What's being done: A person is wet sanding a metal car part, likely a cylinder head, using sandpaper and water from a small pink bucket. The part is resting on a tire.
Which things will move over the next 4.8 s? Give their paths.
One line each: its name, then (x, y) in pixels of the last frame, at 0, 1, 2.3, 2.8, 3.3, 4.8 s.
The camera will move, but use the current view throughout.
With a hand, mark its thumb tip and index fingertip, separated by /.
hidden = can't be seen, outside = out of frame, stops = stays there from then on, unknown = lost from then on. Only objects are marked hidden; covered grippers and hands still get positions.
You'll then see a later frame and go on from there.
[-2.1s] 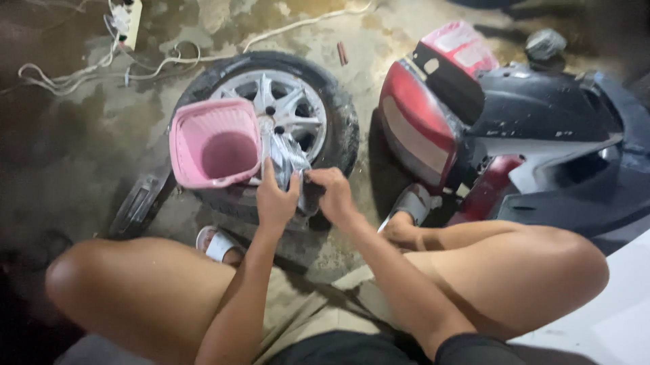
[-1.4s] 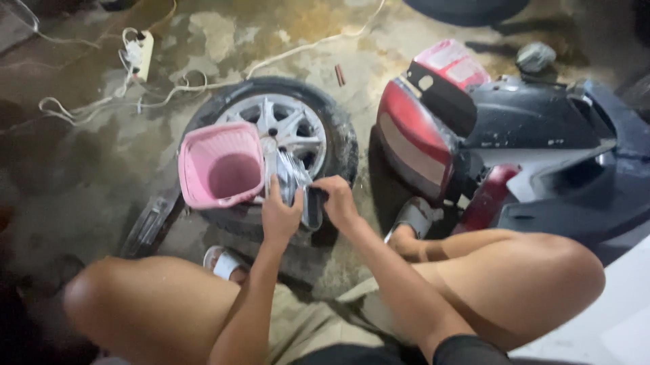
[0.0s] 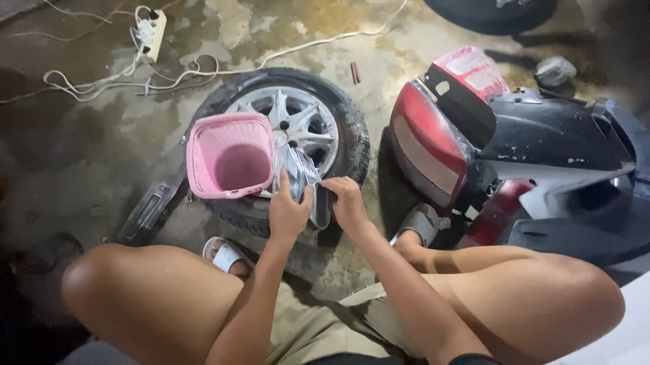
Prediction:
dark red sandpaper piece: (324, 190) (329, 194) (324, 194) (326, 195) (322, 217) (319, 229)
left hand: (309, 187)/(283, 170) (306, 187)/(281, 170) (305, 187)/(284, 171) (311, 187)/(283, 170) (305, 182)/(278, 168) (295, 179)/(273, 169)
right hand: (331, 188)/(319, 185) (337, 194)/(323, 189) (327, 194)/(319, 186) (331, 198)/(323, 186) (330, 221)/(330, 222) (311, 212)/(311, 216)

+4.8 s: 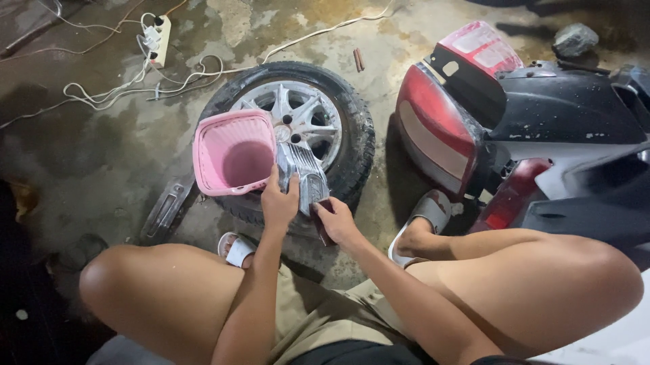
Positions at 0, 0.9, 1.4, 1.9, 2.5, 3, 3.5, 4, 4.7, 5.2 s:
silver finned metal engine cover: (304, 179) (301, 178) (303, 175) (306, 175) (305, 175) (304, 178) (295, 175) (228, 185) (260, 175) (307, 181)
dark red sandpaper piece: (323, 222) (324, 186) (324, 201) (333, 188) (325, 206) (323, 202) (318, 176) (291, 156) (316, 158) (338, 177)
left hand: (296, 174)/(275, 165) (296, 179)/(276, 166) (297, 173)/(277, 162) (308, 180)/(287, 166) (297, 174)/(278, 162) (293, 171)/(274, 162) (290, 175)/(269, 164) (201, 188)/(178, 177) (242, 178)/(218, 166) (301, 177)/(277, 171)
right hand: (314, 206)/(315, 209) (314, 183)/(317, 186) (316, 195)/(319, 198) (325, 182)/(328, 184) (316, 198)/(318, 202) (322, 196)/(324, 201) (313, 169)/(317, 175) (281, 137)/(281, 143) (310, 134)/(309, 148) (339, 163)/(340, 170)

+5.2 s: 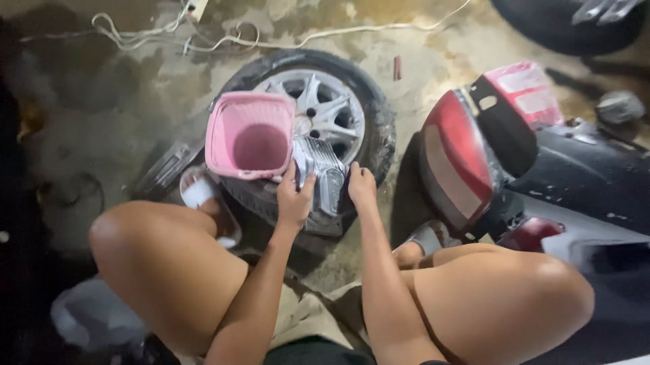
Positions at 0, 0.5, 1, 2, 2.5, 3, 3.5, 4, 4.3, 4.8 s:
silver finned metal engine cover: (321, 175) (322, 174) (320, 172) (326, 174) (331, 172) (336, 176) (331, 172) (340, 178) (341, 182) (337, 177)
dark red sandpaper piece: (351, 176) (348, 185) (332, 182) (350, 184) (350, 188) (353, 174) (345, 176) (356, 173) (359, 168) (355, 173)
left hand: (316, 171)/(293, 158) (319, 165)/(301, 152) (317, 170)/(299, 154) (331, 182)/(308, 162) (333, 173)/(312, 155) (335, 182)/(321, 158) (329, 177)/(316, 155) (340, 182)/(329, 159) (338, 190)/(327, 165) (338, 180)/(322, 158)
right hand: (356, 162)/(355, 169) (353, 171)/(352, 182) (335, 175)/(337, 183) (345, 174)/(345, 182) (347, 178)/(347, 187) (363, 162)/(361, 167) (354, 167)/(355, 173) (365, 160)/(367, 166) (369, 155)/(368, 163) (364, 161)/(365, 168)

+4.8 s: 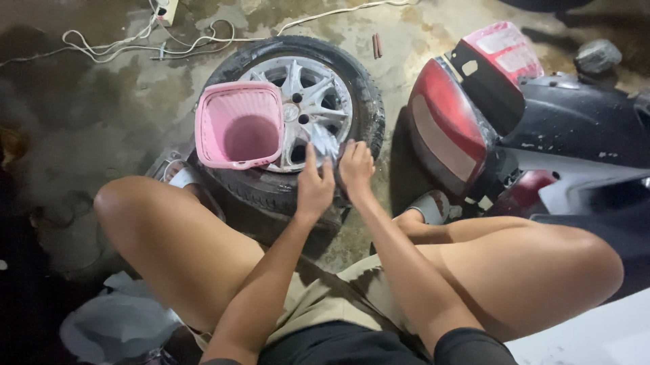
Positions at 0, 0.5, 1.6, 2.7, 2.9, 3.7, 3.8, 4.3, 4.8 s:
silver finned metal engine cover: (327, 157) (318, 169) (322, 158) (324, 158) (323, 157) (329, 155) (325, 156) stops
dark red sandpaper piece: (344, 155) (342, 173) (339, 160) (338, 171) (342, 154) (352, 155) (349, 159) (342, 175) (351, 150)
left hand: (329, 159)/(311, 141) (304, 149)/(291, 145) (329, 159)/(306, 141) (323, 152)/(300, 134) (328, 163)/(303, 142) (333, 161)/(311, 134) (331, 159)/(308, 136) (318, 152)/(295, 139) (330, 162)/(305, 140)
right hand: (352, 143)/(353, 150) (346, 160)/(347, 170) (349, 148)/(346, 160) (341, 161)/(340, 175) (342, 145)/(344, 157) (351, 144)/(349, 156) (345, 149)/(344, 162) (340, 164)/(339, 177) (351, 138)/(352, 149)

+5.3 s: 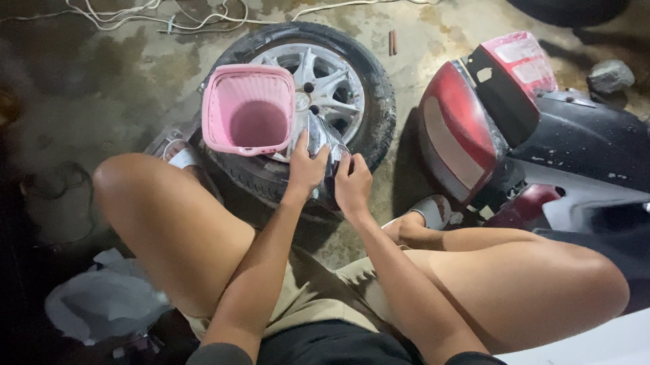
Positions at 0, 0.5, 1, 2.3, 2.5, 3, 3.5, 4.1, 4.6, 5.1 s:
silver finned metal engine cover: (326, 153) (325, 150) (328, 149) (332, 157) (336, 158) (332, 156) (334, 151) (332, 159) (335, 155) (349, 149)
dark red sandpaper piece: (347, 165) (353, 153) (349, 152) (352, 154) (360, 163) (353, 153) (359, 144) (362, 150) (360, 153) (370, 140)
left hand: (330, 144)/(305, 128) (332, 148)/(305, 132) (330, 140)/(308, 125) (327, 139)/(306, 124) (327, 135)/(305, 124) (330, 146)/(308, 132) (336, 146)/(318, 127) (317, 135)/(301, 127) (320, 137)/(304, 126) (351, 154)/(338, 126)
right hand: (346, 156)/(343, 169) (354, 142)/(352, 157) (353, 142)/(350, 156) (361, 136)/(354, 149) (369, 146)/(363, 159) (360, 136)/(358, 153) (367, 129)/(363, 145) (373, 134)/(366, 149) (370, 139)/(359, 154) (380, 128)/(370, 138)

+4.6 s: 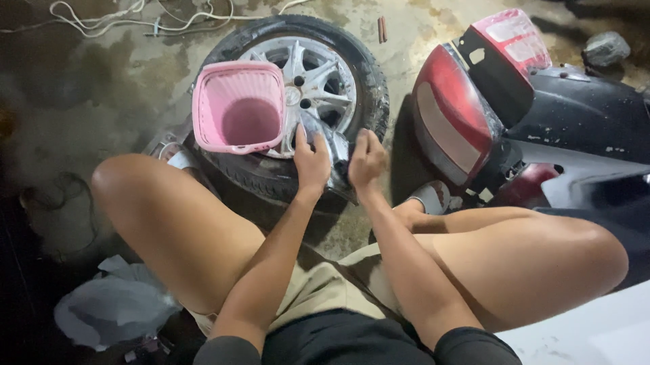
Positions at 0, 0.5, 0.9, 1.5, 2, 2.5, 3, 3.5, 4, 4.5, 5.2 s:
silver finned metal engine cover: (332, 150) (345, 143) (334, 147) (340, 148) (328, 156) (327, 164) (327, 164) (327, 164) (327, 164) (327, 164) (324, 147)
dark red sandpaper piece: (356, 146) (366, 132) (363, 142) (363, 137) (375, 132) (342, 141) (337, 150) stops
left hand: (316, 133)/(299, 123) (348, 148)/(333, 121) (324, 131)/(309, 121) (347, 152)/(334, 128) (352, 152)/(341, 133) (329, 142)/(331, 142) (339, 139)/(337, 149) (340, 143)/(339, 150) (342, 143)/(342, 150) (343, 145)/(341, 153) (325, 137)/(310, 126)
right hand: (366, 132)/(356, 147) (375, 120)/(366, 131) (370, 128)/(365, 143) (373, 121)/(365, 135) (387, 120)/(375, 130) (341, 141)/(349, 138) (338, 151)/(342, 133) (345, 153)/(346, 140) (346, 138)/(362, 133) (348, 137)/(346, 140) (330, 138)/(342, 157)

